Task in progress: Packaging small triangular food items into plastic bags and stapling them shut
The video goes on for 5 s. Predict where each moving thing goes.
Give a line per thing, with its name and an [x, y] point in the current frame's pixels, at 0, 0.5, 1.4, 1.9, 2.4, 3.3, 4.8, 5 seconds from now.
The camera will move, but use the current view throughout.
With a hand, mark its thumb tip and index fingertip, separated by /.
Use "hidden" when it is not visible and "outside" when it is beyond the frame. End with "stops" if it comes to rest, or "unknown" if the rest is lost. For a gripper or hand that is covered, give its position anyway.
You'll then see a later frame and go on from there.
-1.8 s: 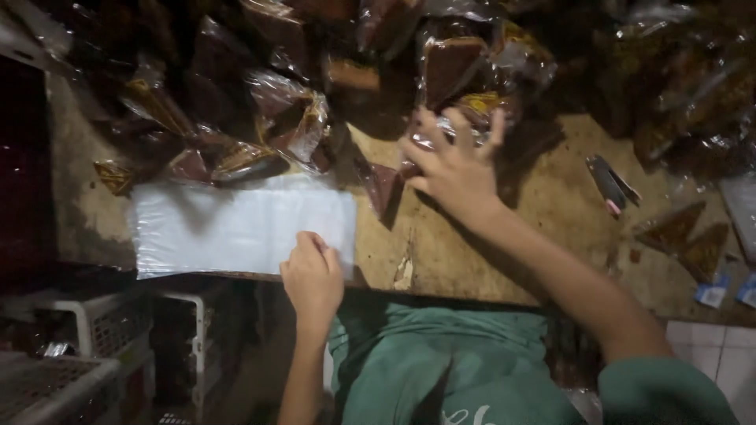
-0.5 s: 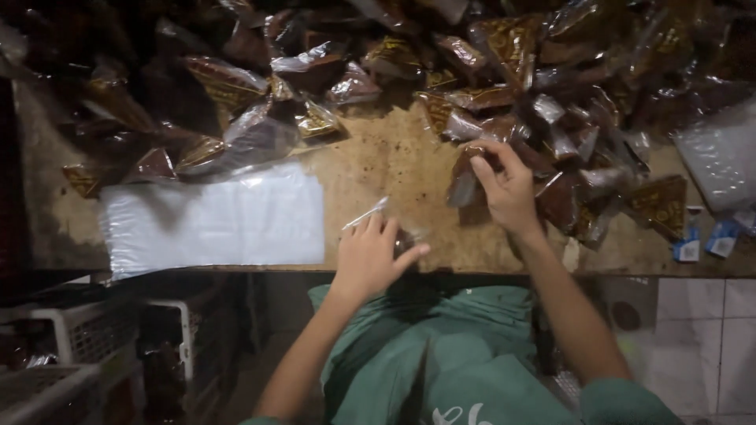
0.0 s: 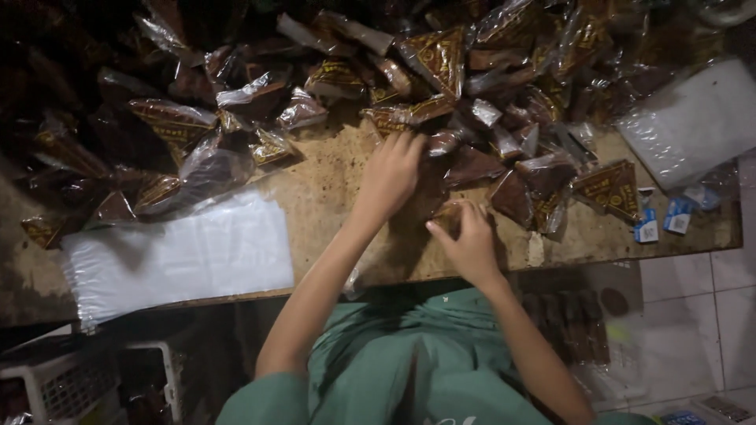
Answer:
clear plastic bag: [358, 272] [358, 272] [344, 247] [318, 230] [326, 238] [324, 222] [339, 226] [336, 227]
wrapped brown triangular snack: hidden hidden [362, 258] [349, 247] [404, 262] hidden [374, 231] [360, 235]
wrapped brown triangular snack: [449, 216] [439, 217] [415, 218] [415, 218] [415, 218] [416, 204] [403, 251] [390, 248]
wrapped brown triangular snack: [472, 165] [488, 176] [498, 189] [505, 198] [505, 198] [465, 188] hidden hidden
wrapped brown triangular snack: hidden hidden [460, 152] [440, 153] [426, 166] stops
wrapped brown triangular snack: [396, 122] [404, 141] [392, 152] stops
left hand: [413, 156]/[422, 139] [398, 174]/[375, 168] [367, 253]/[353, 241] [360, 259]/[339, 244] [344, 271]/[343, 267] [403, 220]/[423, 198] [416, 291]/[395, 226] [395, 271]/[386, 215]
right hand: [426, 226]/[447, 207] [443, 141]/[483, 148] [438, 156]/[459, 135] [423, 151]/[454, 116] [408, 287]/[396, 239] [434, 199]/[462, 188] [395, 275]/[404, 231] [410, 260]/[395, 227]

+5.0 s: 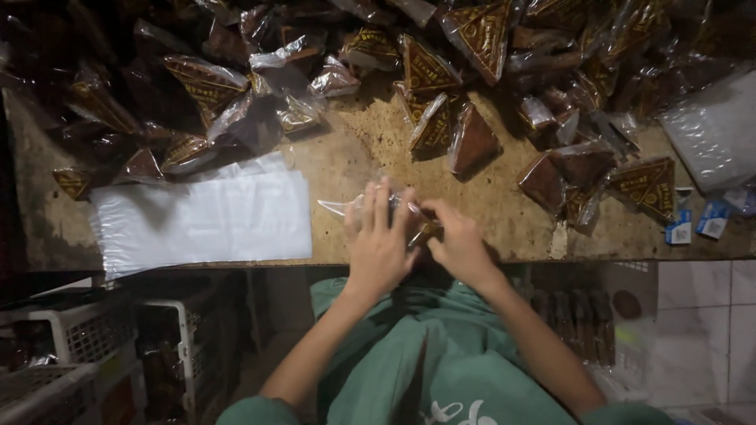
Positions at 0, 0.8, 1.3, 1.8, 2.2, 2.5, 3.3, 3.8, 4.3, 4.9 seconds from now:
clear plastic bag: [360, 201] [356, 180] [349, 181] [357, 176] [357, 181] [362, 187] [361, 187] [370, 190] [330, 158] [335, 174]
wrapped brown triangular snack: [384, 210] [331, 168] [328, 168] [329, 159] [330, 169] [329, 172] [332, 178] [334, 174] [303, 137] [303, 137]
wrapped brown triangular snack: [416, 224] [367, 183] [362, 181] [371, 178] [368, 177] [362, 174] [367, 177] [365, 177] [330, 148] [331, 148]
wrapped brown triangular snack: [472, 139] [495, 174] [495, 175] [496, 176] [496, 176] [496, 176] [461, 188] [441, 214] [371, 192] [363, 200]
wrapped brown triangular snack: [541, 182] [541, 182] [537, 179] [442, 223] [407, 208] [391, 206] [387, 207] [386, 205] [340, 180] [333, 189]
wrapped brown triangular snack: hidden hidden hidden hidden hidden hidden [538, 115] [538, 115] [538, 115] [492, 135]
left hand: [416, 249]/[414, 192] [372, 229]/[383, 193] [382, 218]/[385, 187] [384, 239]/[382, 231] [410, 234]/[408, 232] [426, 246]/[419, 243] [456, 234]/[442, 201] [453, 262]/[427, 211] [376, 215]/[385, 213] [359, 248]/[369, 248]
right hand: [433, 240]/[421, 205] [474, 202]/[496, 167] [524, 201]/[564, 180] [444, 252]/[434, 210] [416, 215]/[420, 195] [415, 222]/[408, 208] [451, 200]/[491, 159] [428, 228]/[449, 197] [398, 214]/[391, 185] [473, 148]/[491, 124]

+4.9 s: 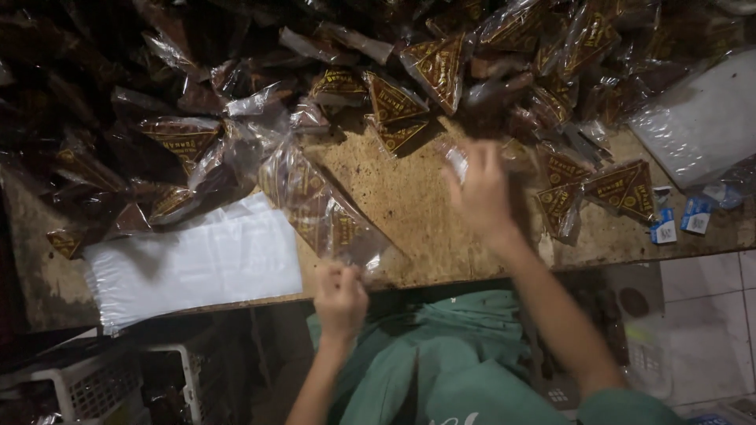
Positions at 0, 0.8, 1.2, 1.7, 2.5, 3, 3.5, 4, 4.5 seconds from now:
clear plastic bag: [317, 207] [322, 213] [338, 220] [345, 224] [353, 226] [353, 223] [375, 228] [468, 253] [537, 276]
wrapped brown triangular snack: [279, 177] [273, 195] [280, 197] [293, 205] [296, 205] [293, 204] [325, 204] hidden hidden
wrapped brown triangular snack: [305, 187] [301, 199] [308, 198] [321, 205] [324, 208] [318, 204] [349, 208] hidden hidden
wrapped brown triangular snack: [345, 230] [355, 231] [359, 227] [377, 231] [374, 230] [371, 224] [395, 233] hidden hidden
wrapped brown triangular snack: [314, 222] [319, 225] [331, 226] [348, 233] [344, 230] [344, 227] [370, 233] hidden hidden
wrapped brown triangular snack: [461, 156] [469, 116] stops
wrapped brown triangular snack: [518, 155] [508, 161] [405, 262] [456, 268] [414, 266] [410, 236] [417, 251] hidden hidden
left hand: [345, 278]/[354, 277] [390, 251]/[381, 217] [384, 280]/[387, 273] [413, 270]/[400, 266] [396, 273]/[398, 266] [413, 273]/[410, 265] [463, 306]/[462, 297] [487, 295]/[495, 237] [514, 306]/[525, 254]
right hand: [445, 169]/[458, 145] [478, 188]/[506, 168] [409, 289]/[403, 279] [470, 284]/[448, 242] [433, 289]/[398, 251] [427, 262]/[422, 235] [432, 278]/[433, 243] [587, 234]/[546, 257] [645, 257]/[643, 274]

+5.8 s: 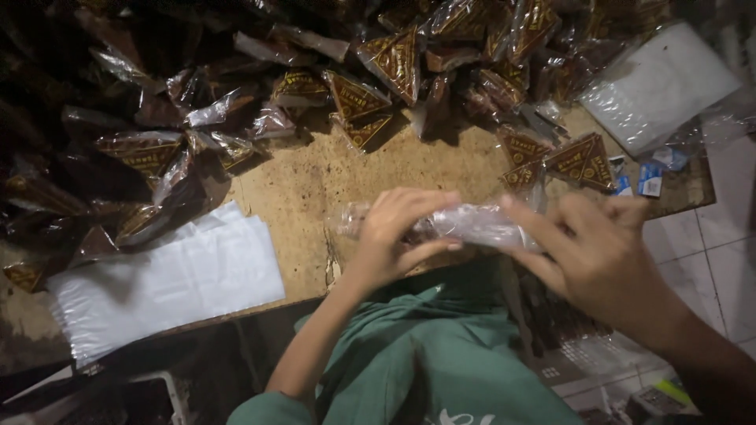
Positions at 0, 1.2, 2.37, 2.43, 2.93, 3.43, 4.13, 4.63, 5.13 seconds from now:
grey stapler with pink tips: [541, 122] [541, 122] [553, 165] [538, 187] [533, 191] [463, 166] [422, 213] stops
clear plastic bag: [455, 227] [479, 226] [480, 193] [478, 197] [471, 191] [382, 190] [552, 327] hidden hidden
left hand: [456, 248]/[453, 201] [478, 227]/[471, 220] [471, 204]/[473, 184] [474, 202]/[470, 185] [486, 212]/[490, 192] [381, 206]/[395, 191] [603, 360]/[611, 360] [508, 286]/[517, 280] [318, 240]/[286, 223]
right hand: [507, 253]/[509, 199] [479, 233]/[481, 221] [593, 122]/[547, 140] [571, 165]/[530, 162] [582, 201]/[509, 185] [494, 133]/[477, 144] [570, 361]/[550, 330] [518, 293]/[516, 298] [533, 276]/[522, 279]

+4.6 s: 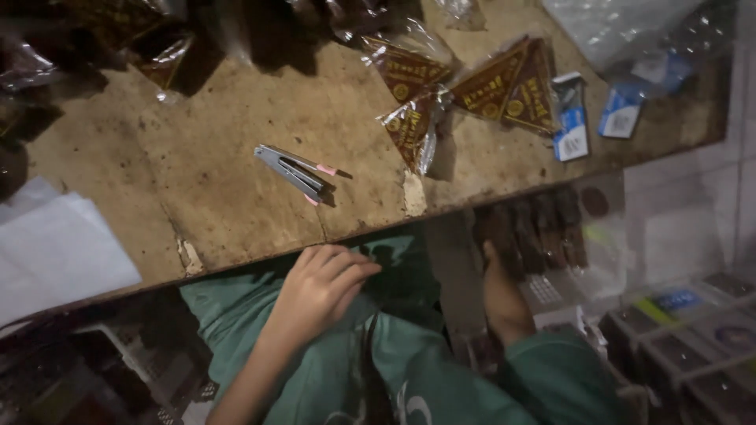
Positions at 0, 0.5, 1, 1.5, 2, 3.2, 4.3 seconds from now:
grey stapler with pink tips: [295, 172] [295, 172] [370, 116] [401, 128] stops
clear plastic bag: hidden [13, 258] outside outside [119, 227] [113, 206] [117, 181]
wrapped brown triangular snack: hidden hidden hidden outside [236, 77] [215, 164] [200, 195]
left hand: [364, 278]/[375, 270] [126, 227]/[76, 211] [73, 230]/[79, 231] outside [161, 208]/[147, 213] [185, 236]/[151, 221] [198, 253]/[197, 249]
right hand: [481, 226]/[482, 230] [451, 235]/[442, 236] [333, 136]/[346, 107] [147, 48]/outside [228, 91]/[192, 46] [193, 178]/[191, 121] [189, 227]/[199, 181]

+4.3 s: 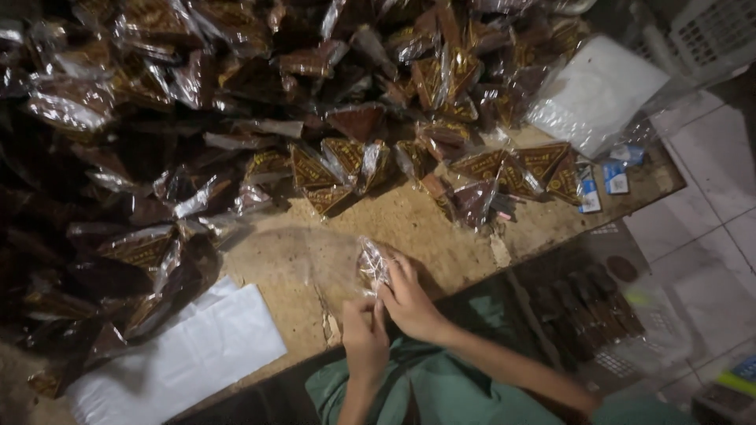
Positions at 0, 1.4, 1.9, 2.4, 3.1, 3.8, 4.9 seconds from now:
clear plastic bag: [319, 262] [333, 267] [338, 263] [336, 245] [331, 241] [330, 238] [330, 259]
wrapped brown triangular snack: [372, 266] [361, 267] [346, 264] [324, 240] [322, 240] [317, 242] [300, 254]
wrapped brown triangular snack: [475, 201] [475, 201] [475, 201] [475, 201] [449, 210] [430, 229] hidden
left hand: [376, 306]/[372, 306] [385, 279]/[363, 248] [402, 295]/[381, 252] [383, 262]/[350, 243] [416, 181]/[432, 165] [389, 279]/[372, 246] [372, 250]/[369, 239]
right hand: [377, 283]/[374, 254] [436, 290]/[421, 277] [418, 283]/[392, 252] [403, 247]/[405, 251] [439, 222]/[444, 197] [421, 245]/[443, 198] [460, 231]/[445, 214]

